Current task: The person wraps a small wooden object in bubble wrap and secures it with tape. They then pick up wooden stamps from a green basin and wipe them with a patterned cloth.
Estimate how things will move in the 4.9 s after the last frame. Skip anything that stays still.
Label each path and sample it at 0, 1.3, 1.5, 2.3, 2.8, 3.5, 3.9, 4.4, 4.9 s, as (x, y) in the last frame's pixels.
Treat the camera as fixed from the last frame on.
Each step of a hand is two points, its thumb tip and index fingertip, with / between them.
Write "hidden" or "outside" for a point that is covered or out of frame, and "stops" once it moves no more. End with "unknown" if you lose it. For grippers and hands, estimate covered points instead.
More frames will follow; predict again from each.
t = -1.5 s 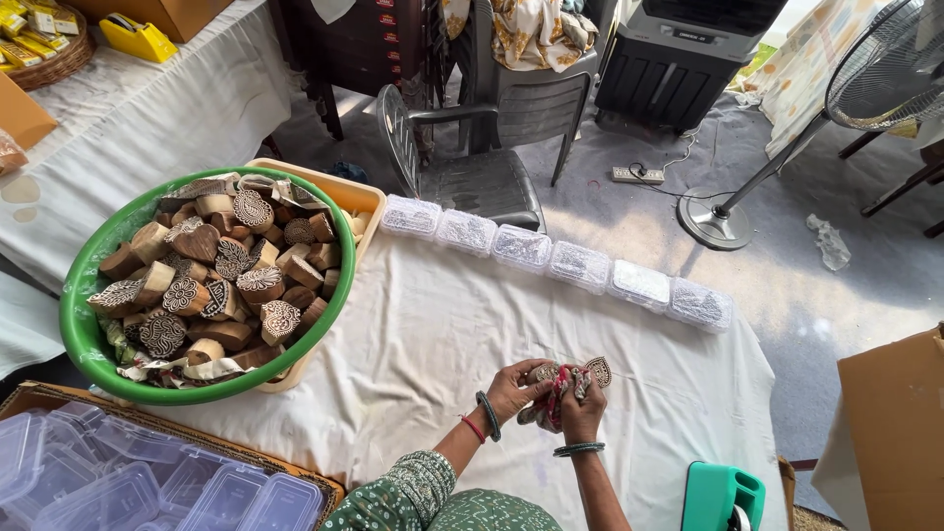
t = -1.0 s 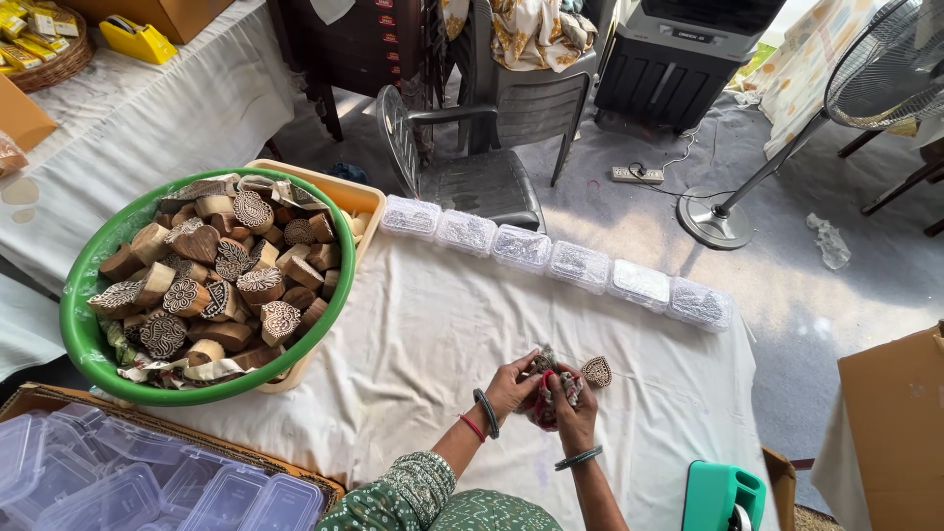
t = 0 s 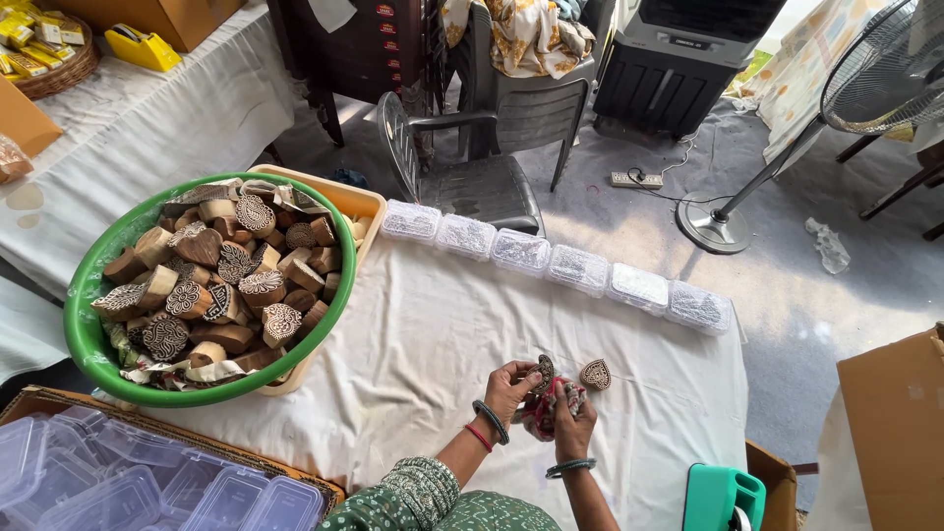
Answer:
carved wooden stamp: (537, 378) (532, 384) (524, 379) (538, 359) (536, 361) (523, 362) (538, 379) (535, 370) (524, 377)
red and green floral cloth: (544, 407) (551, 390) (544, 391) (544, 405) (545, 388) (564, 406) (557, 385) (546, 412) (537, 387)
left hand: (540, 375)/(540, 368) (532, 389)/(534, 373) (534, 386)/(528, 373) (546, 365)/(552, 363) (529, 355)/(548, 366) (533, 372)/(527, 351) (544, 394)/(548, 365) (532, 364)/(537, 353) (518, 358)/(536, 361)
right hand: (560, 385)/(558, 380) (545, 396)/(545, 368) (541, 401)/(538, 376) (548, 385)/(551, 371) (541, 390)/(542, 375) (574, 385)/(575, 373) (564, 364)/(561, 359) (556, 383)/(555, 377) (535, 398)/(533, 380)

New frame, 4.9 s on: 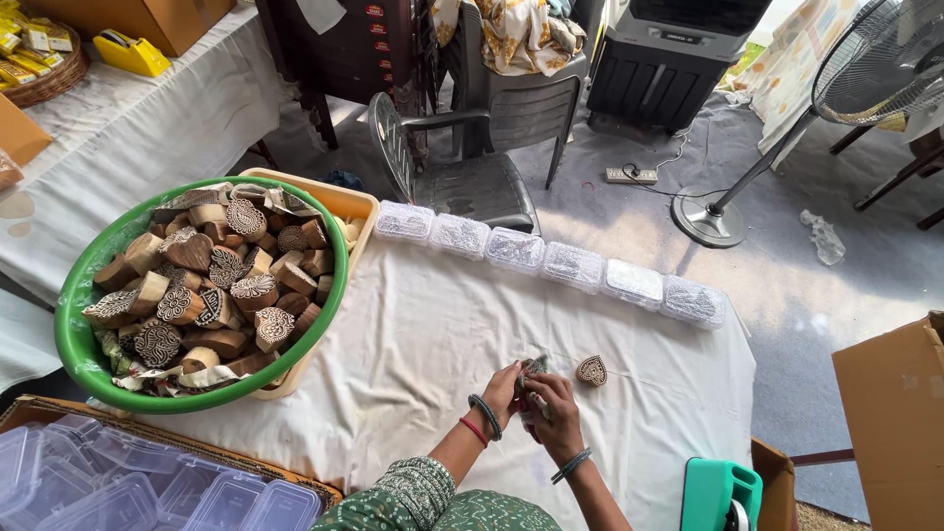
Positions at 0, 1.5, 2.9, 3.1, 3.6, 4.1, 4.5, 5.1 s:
red and green floral cloth: (534, 388) (533, 372) (536, 380) (525, 397) (534, 405) (530, 402) (543, 408) (557, 389)
right hand: (532, 399)/(530, 381) (528, 386)/(529, 371) (534, 378)/(533, 367) (523, 399)/(521, 385) (539, 384)/(542, 368) (537, 383)/(540, 361) (579, 392)/(565, 371) (596, 381)/(594, 374)

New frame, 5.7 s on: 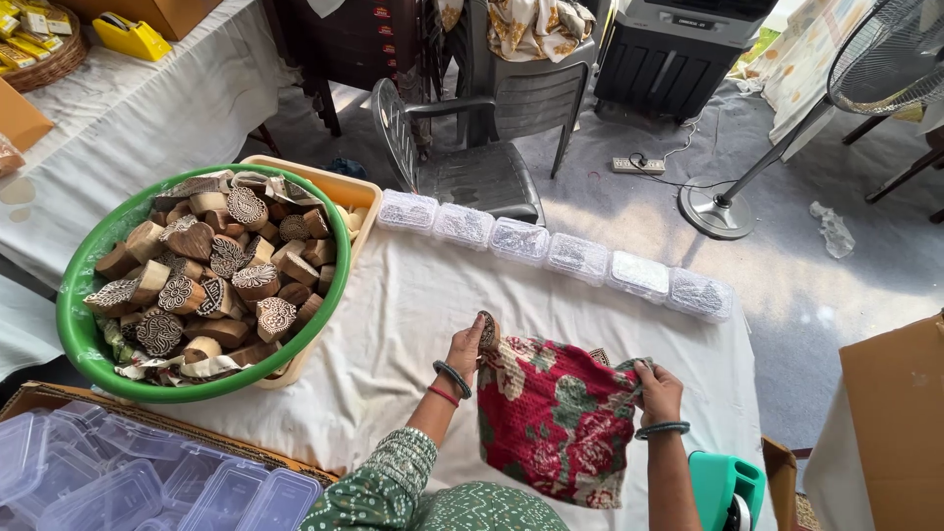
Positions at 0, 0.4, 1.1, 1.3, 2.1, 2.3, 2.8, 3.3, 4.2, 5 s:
carved wooden stamp: (487, 330) (465, 354) (473, 355) (471, 344) (484, 375) (466, 369) (499, 385) (439, 357) (485, 400) (514, 390)
red and green floral cloth: (556, 417) (521, 397) (539, 413) (531, 414) (531, 399) (506, 398) (518, 392) (512, 393) (508, 417) (523, 383)
left hand: (480, 317)/(492, 338) (466, 338)/(472, 354) (477, 340)/(476, 360) (476, 329)/(476, 351) (482, 358)/(492, 370) (457, 351)/(473, 363) (496, 365)/(508, 379) (442, 340)/(447, 359) (483, 375)/(492, 390) (505, 369)/(521, 371)
right hand: (638, 363)/(635, 365) (569, 403)/(603, 393) (614, 416)/(616, 397) (609, 420)/(613, 407) (574, 393)/(601, 364) (514, 367)/(532, 341) (534, 396)/(556, 385) (534, 390)/(546, 384) (534, 433)/(518, 414) (531, 388)/(537, 370)

